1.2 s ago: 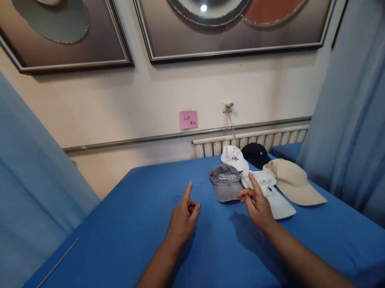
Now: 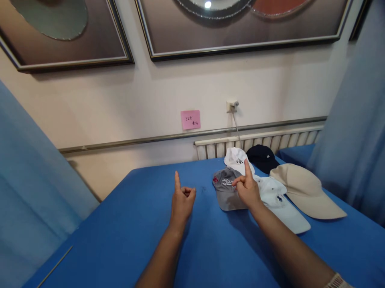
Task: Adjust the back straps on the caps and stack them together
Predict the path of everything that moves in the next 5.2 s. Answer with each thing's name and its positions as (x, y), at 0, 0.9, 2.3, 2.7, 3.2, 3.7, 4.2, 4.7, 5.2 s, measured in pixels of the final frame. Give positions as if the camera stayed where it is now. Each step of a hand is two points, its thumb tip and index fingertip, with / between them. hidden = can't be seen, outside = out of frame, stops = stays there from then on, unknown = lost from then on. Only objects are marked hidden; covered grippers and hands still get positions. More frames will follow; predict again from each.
gray baseball cap: (227, 189) (227, 189) (211, 201) (213, 195) (217, 193) stops
left hand: (195, 188)/(175, 173) (200, 198)/(188, 181) (197, 202)/(198, 198) (211, 210)/(215, 214) (215, 211)/(219, 213) (217, 214)/(220, 204) (216, 215)/(217, 209) stops
right hand: (240, 183)/(246, 161) (238, 189)/(238, 170) (241, 197)/(232, 187) (214, 210)/(211, 203) (221, 208)/(219, 207) (225, 209)/(220, 209) (219, 210)/(221, 213) stops

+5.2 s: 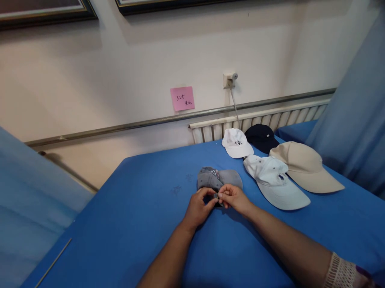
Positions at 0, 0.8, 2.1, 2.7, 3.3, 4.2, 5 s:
gray baseball cap: (217, 178) (216, 178) (217, 178) (216, 178) (217, 178) (208, 184) (174, 179)
left hand: (216, 200)/(216, 195) (217, 200)/(213, 198) (214, 200)/(218, 195) (211, 198)/(215, 196) (213, 199)/(218, 195) (174, 184)/(159, 177) (156, 187)/(154, 182)
right hand: (217, 194)/(220, 196) (220, 200)/(213, 194) (219, 199)/(219, 194) (218, 201)/(216, 193) (219, 201)/(214, 194) (234, 176)/(234, 170) (217, 198)/(216, 194)

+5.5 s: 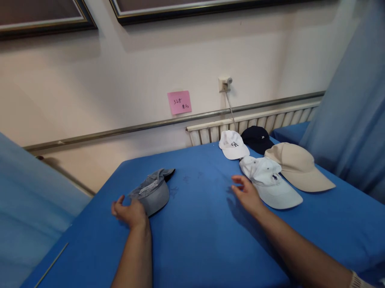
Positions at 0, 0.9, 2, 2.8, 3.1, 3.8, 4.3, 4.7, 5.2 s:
gray baseball cap: (152, 192) (146, 198) stops
light blue baseball cap: (269, 181) (222, 185) (223, 180) stops
left hand: (137, 198)/(125, 195) (196, 196)/(194, 185) (200, 196)/(200, 202) (203, 202)/(203, 207) (203, 203)/(203, 208) (210, 213)/(211, 203) (206, 201)/(209, 202) (196, 192)/(201, 194) (206, 206)/(204, 203)
right hand: (233, 185)/(232, 179) (225, 194)/(215, 192) (212, 206)/(205, 202) (215, 207)/(212, 206) (213, 208)/(209, 207) (210, 196)/(212, 203) (210, 202)/(207, 198) (208, 206)/(204, 198) (208, 209)/(203, 200)

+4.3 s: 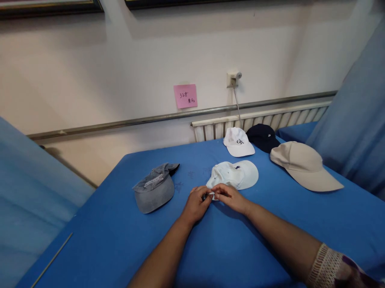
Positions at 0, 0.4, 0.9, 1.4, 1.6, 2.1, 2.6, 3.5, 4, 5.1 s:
light blue baseball cap: (231, 175) (231, 176) (231, 176) (232, 175) (230, 176) (226, 183) (228, 157) (157, 182) stops
white CK baseball cap: (238, 142) (238, 142) (238, 142) (238, 142) (238, 142) (238, 142) (238, 142) (238, 142) (238, 142) (222, 152)
left hand: (212, 196)/(214, 196) (202, 186)/(206, 188) (212, 200)/(210, 197) (207, 198)/(209, 195) (195, 193)/(199, 191) (177, 185)/(171, 173) (185, 183)/(179, 177) (143, 193)/(141, 190) unknown
right hand: (215, 197)/(212, 192) (213, 201)/(209, 192) (214, 204)/(209, 194) (213, 203)/(210, 199) (214, 204)/(210, 200) (248, 167)/(253, 164) (245, 168)/(245, 158) (217, 196)/(215, 194) (218, 193)/(217, 190) (245, 164)/(246, 161)

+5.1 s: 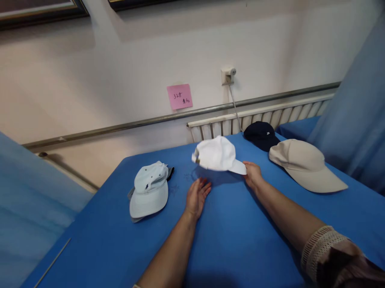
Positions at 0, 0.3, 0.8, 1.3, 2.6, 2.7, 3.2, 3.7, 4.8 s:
white CK baseball cap: (218, 154) (221, 172) (228, 172) (229, 177) (221, 179) (222, 179) (217, 181) (216, 187) (151, 174)
left hand: (201, 180)/(204, 180) (198, 183)/(202, 184) (213, 191)/(211, 191) (216, 197)/(218, 191) (197, 195)/(198, 183) (200, 195)/(201, 183) (184, 192)/(185, 180) (191, 189)/(188, 180) (142, 191)/(141, 191)
right hand: (242, 165)/(243, 162) (249, 164)/(250, 159) (222, 192)/(214, 185) (222, 199)/(212, 190) (220, 197)/(214, 196) (216, 202)/(211, 195) (220, 194)/(219, 186) (240, 173)/(240, 174) (220, 194)/(218, 191)

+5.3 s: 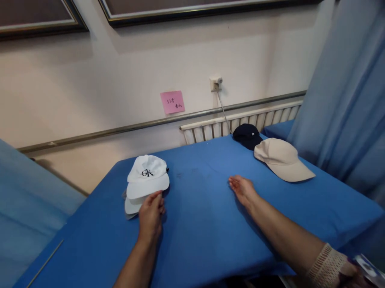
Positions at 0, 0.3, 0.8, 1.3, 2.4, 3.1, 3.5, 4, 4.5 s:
beige baseball cap: (282, 158) (282, 158) (255, 156) (206, 180) (213, 176) stops
left hand: (162, 196)/(160, 193) (193, 190)/(193, 188) (200, 191)/(201, 190) (183, 187)/(189, 184) (204, 202)/(206, 199) (205, 205)/(203, 204) (202, 201)/(198, 202) (204, 200)/(200, 202) (193, 191)/(195, 193)
right hand: (232, 178)/(234, 178) (289, 181)/(291, 181) (272, 170)/(270, 168) (233, 162)/(233, 161) (208, 201)/(199, 192) (207, 204)/(196, 197) (206, 201)/(199, 194) stops

